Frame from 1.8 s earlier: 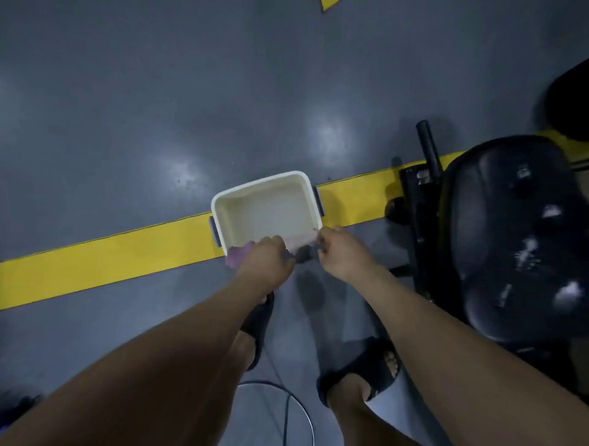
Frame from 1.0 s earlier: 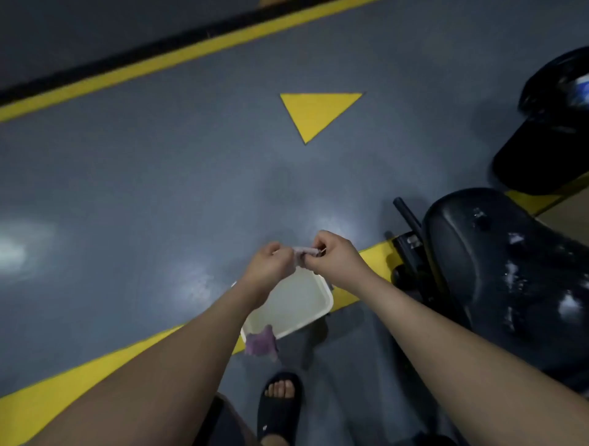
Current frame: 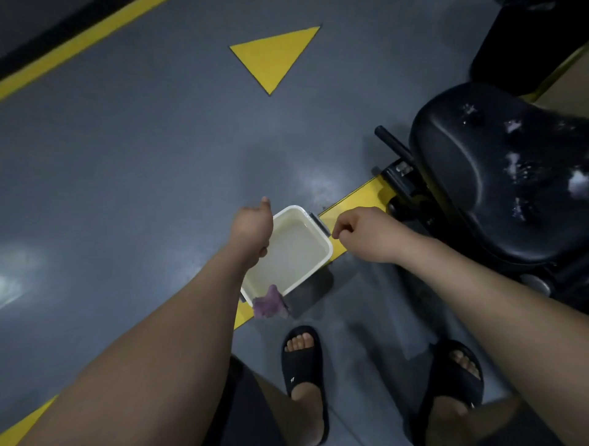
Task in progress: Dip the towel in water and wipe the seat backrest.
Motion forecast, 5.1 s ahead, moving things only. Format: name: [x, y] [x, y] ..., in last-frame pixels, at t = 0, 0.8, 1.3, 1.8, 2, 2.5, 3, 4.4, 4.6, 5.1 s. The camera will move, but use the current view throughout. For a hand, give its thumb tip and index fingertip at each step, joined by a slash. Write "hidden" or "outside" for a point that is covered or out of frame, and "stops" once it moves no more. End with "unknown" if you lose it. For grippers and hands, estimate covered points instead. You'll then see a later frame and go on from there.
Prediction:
small pale pinkish-white towel: hidden hidden hidden [275, 222] [309, 211] outside outside [579, 180] [571, 198] [580, 174]
left hand: [263, 197]/[261, 221] [256, 204]/[254, 224] [253, 194]/[254, 217] [268, 217]/[281, 221] [290, 204]/[310, 210] outside [579, 193]/[587, 196] [489, 180]/[482, 163] stops
right hand: [348, 228]/[336, 237] [329, 241]/[322, 246] [331, 241]/[326, 248] [362, 241]/[355, 250] [408, 247]/[389, 253] outside outside outside/[585, 180] outside/[572, 193] outside/[584, 173]

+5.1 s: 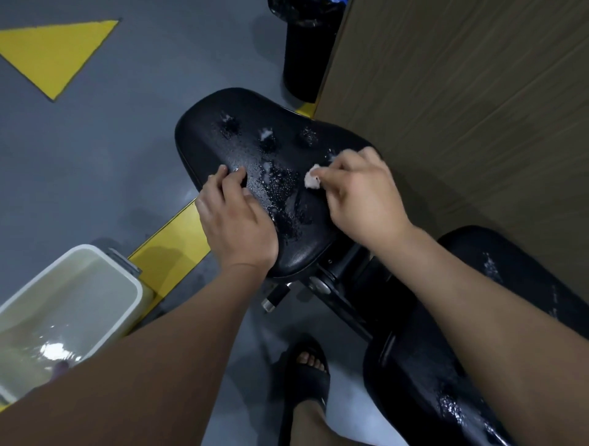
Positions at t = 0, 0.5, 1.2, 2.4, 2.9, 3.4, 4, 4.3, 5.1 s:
small pale pinkish-white towel: [313, 177] [323, 196] [324, 183] [318, 175] [343, 181] [353, 167] [331, 131] [290, 109] [274, 101]
right hand: [329, 179]/[317, 176] [336, 186]/[327, 177] [339, 193]/[329, 187] [344, 190]/[322, 180] [369, 192]/[347, 182] [352, 172]/[348, 178] [347, 136]/[331, 132] [286, 112]/[284, 111] [268, 97]/[267, 99]

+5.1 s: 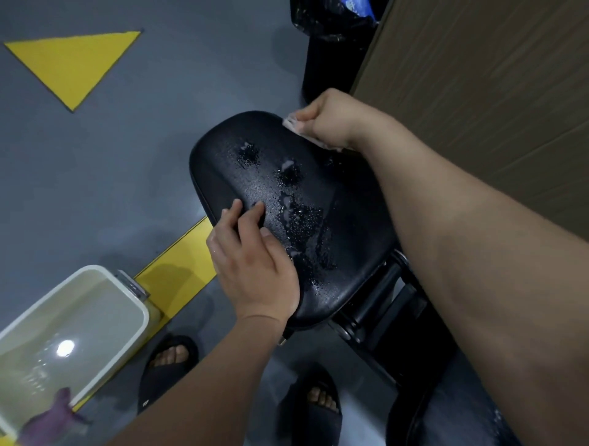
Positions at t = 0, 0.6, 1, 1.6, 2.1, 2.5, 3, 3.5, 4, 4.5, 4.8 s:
small pale pinkish-white towel: [296, 128] [339, 165] [318, 189] [309, 149] [322, 183] [328, 213] [324, 287] [344, 290] [384, 232] [393, 211] [421, 221]
right hand: [291, 124]/[290, 125] [344, 167]/[334, 161] [329, 198]/[319, 192] [320, 151]/[314, 152] [340, 192]/[327, 188] [345, 221]/[328, 212] [346, 299]/[321, 281] [364, 297]/[344, 282] [391, 238]/[373, 231] [404, 228]/[392, 208] [426, 234]/[409, 228]

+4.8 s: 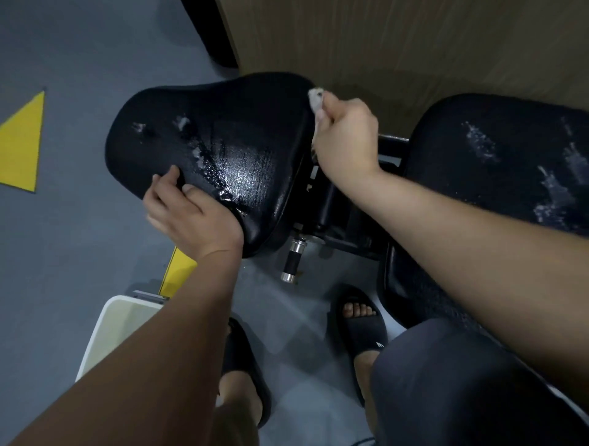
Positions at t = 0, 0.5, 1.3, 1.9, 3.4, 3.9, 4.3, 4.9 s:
small pale pinkish-white towel: [317, 101] [325, 111] [307, 170] [294, 201] [293, 217] [276, 211] [230, 237] [214, 206]
left hand: [185, 191]/[177, 171] [186, 192]/[177, 173] [185, 191]/[178, 174] [184, 191]/[178, 172] [184, 187]/[178, 168] [185, 184]/[174, 167] [187, 219]/[175, 184] [197, 229]/[162, 187]
right hand: [326, 110]/[312, 114] [332, 118]/[325, 127] [312, 178]/[304, 187] [300, 189]/[291, 201] [289, 231]/[290, 220] [284, 235]/[276, 212] [257, 245]/[241, 237] [241, 214]/[218, 210]

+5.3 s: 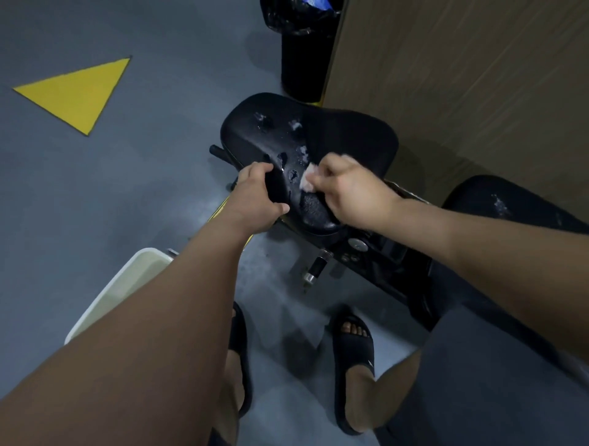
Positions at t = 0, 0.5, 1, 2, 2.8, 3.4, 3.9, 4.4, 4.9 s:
small pale pinkish-white towel: [308, 178] [304, 179] [303, 171] [295, 187] [243, 163] [325, 226] [334, 223] [312, 123] [317, 159]
left hand: [285, 205]/[268, 165] [283, 205]/[265, 162] [285, 204]/[257, 157] [283, 205]/[256, 158] [234, 187]/[230, 168] [274, 189]/[258, 162] [287, 189]/[256, 159] [290, 192]/[255, 153] [291, 191]/[253, 150]
right hand: [328, 185]/[310, 182] [323, 183]/[304, 182] [320, 173]/[303, 172] [317, 183]/[299, 184] [265, 159]/[243, 164] [354, 219]/[323, 224] [358, 210]/[329, 219] [332, 132]/[310, 124] [313, 139]/[309, 144]

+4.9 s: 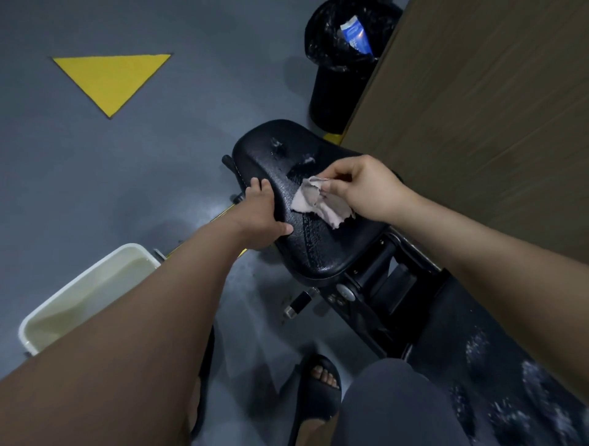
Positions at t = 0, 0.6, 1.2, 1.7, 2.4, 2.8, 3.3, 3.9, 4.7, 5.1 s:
small pale pinkish-white towel: [321, 200] [338, 193] [325, 176] [305, 150] [288, 164] [285, 135] [271, 135] [271, 122] [325, 154] [283, 128]
left hand: [288, 225]/[261, 175] [289, 225]/[259, 176] [289, 225]/[259, 176] [290, 227]/[259, 171] [290, 226]/[258, 169] [294, 228]/[258, 169] [298, 232]/[259, 164] stops
right hand: [321, 180]/[317, 184] [351, 186]/[343, 180] [324, 187]/[321, 174] [304, 151]/[302, 150] [299, 170]/[279, 157] [291, 145]/[277, 134] [286, 145]/[262, 131] [284, 128]/[261, 116] [345, 168]/[323, 155] [299, 138]/[276, 121]

